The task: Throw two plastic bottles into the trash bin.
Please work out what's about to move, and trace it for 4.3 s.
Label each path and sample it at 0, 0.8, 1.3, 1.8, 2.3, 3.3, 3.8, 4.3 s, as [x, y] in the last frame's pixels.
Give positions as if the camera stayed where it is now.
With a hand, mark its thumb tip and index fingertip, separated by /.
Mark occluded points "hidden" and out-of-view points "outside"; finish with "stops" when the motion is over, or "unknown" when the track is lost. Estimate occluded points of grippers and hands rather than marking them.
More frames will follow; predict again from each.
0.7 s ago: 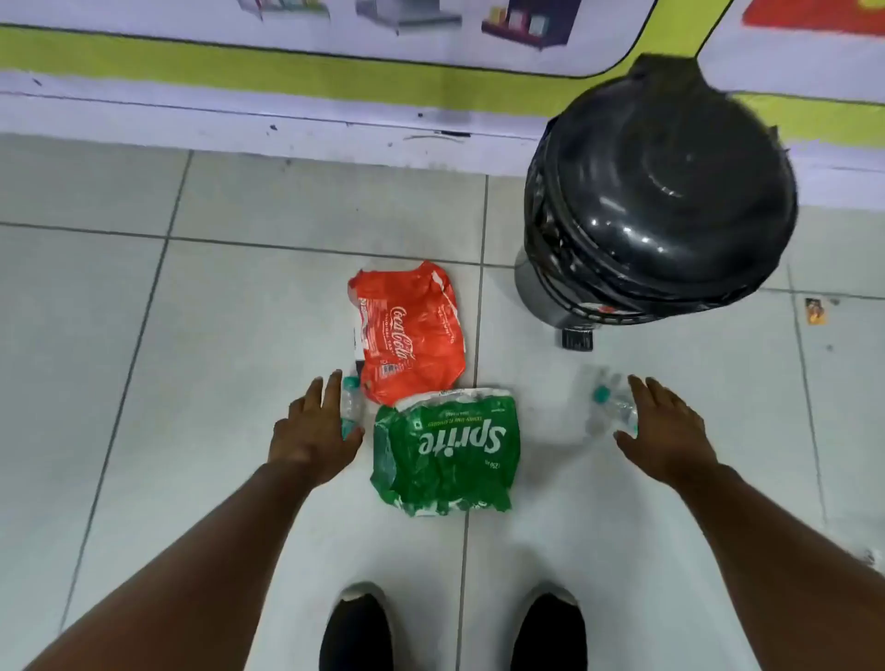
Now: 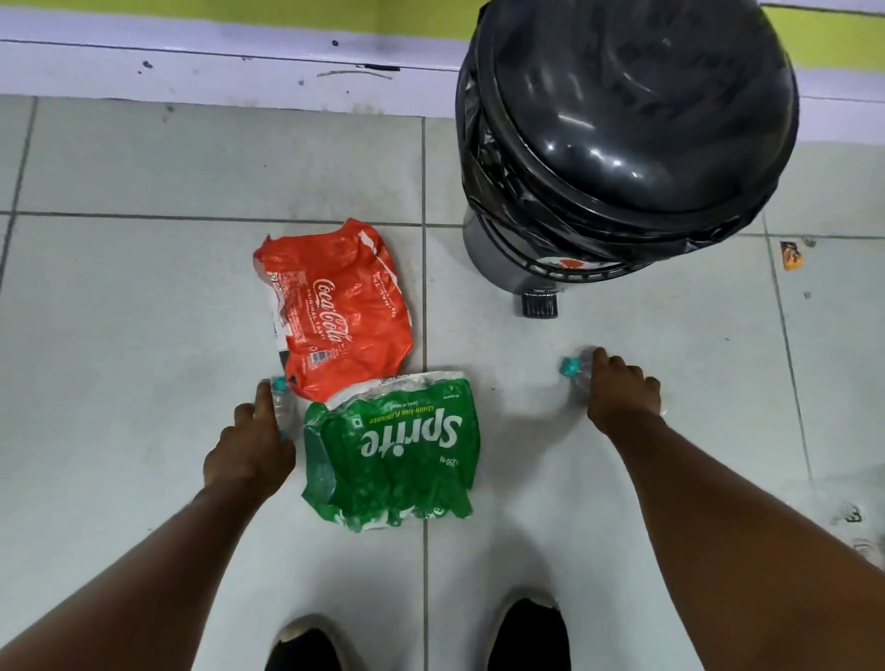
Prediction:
clear plastic bottle with teal cap: [283, 410] [311, 249] outside hidden hidden outside [672, 33] [561, 156]
clear plastic bottle with teal cap: [589, 376] [604, 307] outside outside outside [686, 39] [540, 129] [540, 129]
left hand: [292, 438]/[262, 383] [305, 283]/[231, 155] unknown
right hand: [600, 398]/[604, 357] [639, 327]/[669, 248] unknown

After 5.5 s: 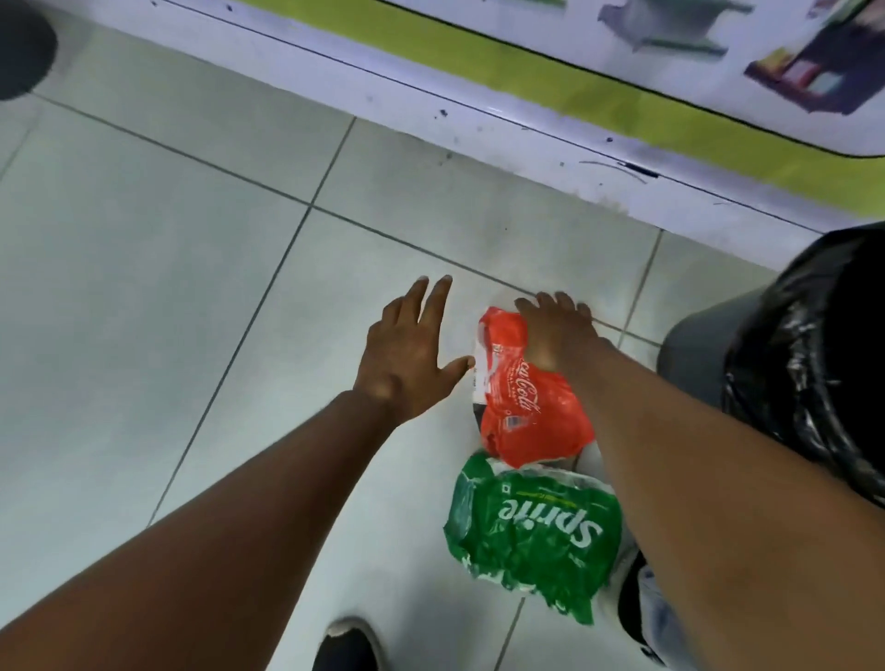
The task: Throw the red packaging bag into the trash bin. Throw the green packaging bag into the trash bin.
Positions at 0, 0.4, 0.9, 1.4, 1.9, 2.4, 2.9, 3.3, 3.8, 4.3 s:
red Coca-Cola packaging bag: [528, 387] [531, 349] outside outside outside outside stops
green Sprite packaging bag: [534, 534] [534, 534] [534, 534] [534, 534] [534, 534] [534, 534] [504, 491] outside outside outside
left hand: [473, 355]/[441, 275] [478, 346]/[442, 267] outside outside [679, 358]/[658, 213] [498, 440]/[485, 358] [452, 452]/[429, 361] outside unknown
right hand: [527, 349]/[522, 303] [566, 320]/[553, 312] outside outside outside [550, 483]/[539, 441] [555, 469]/[537, 447] outside outside unknown

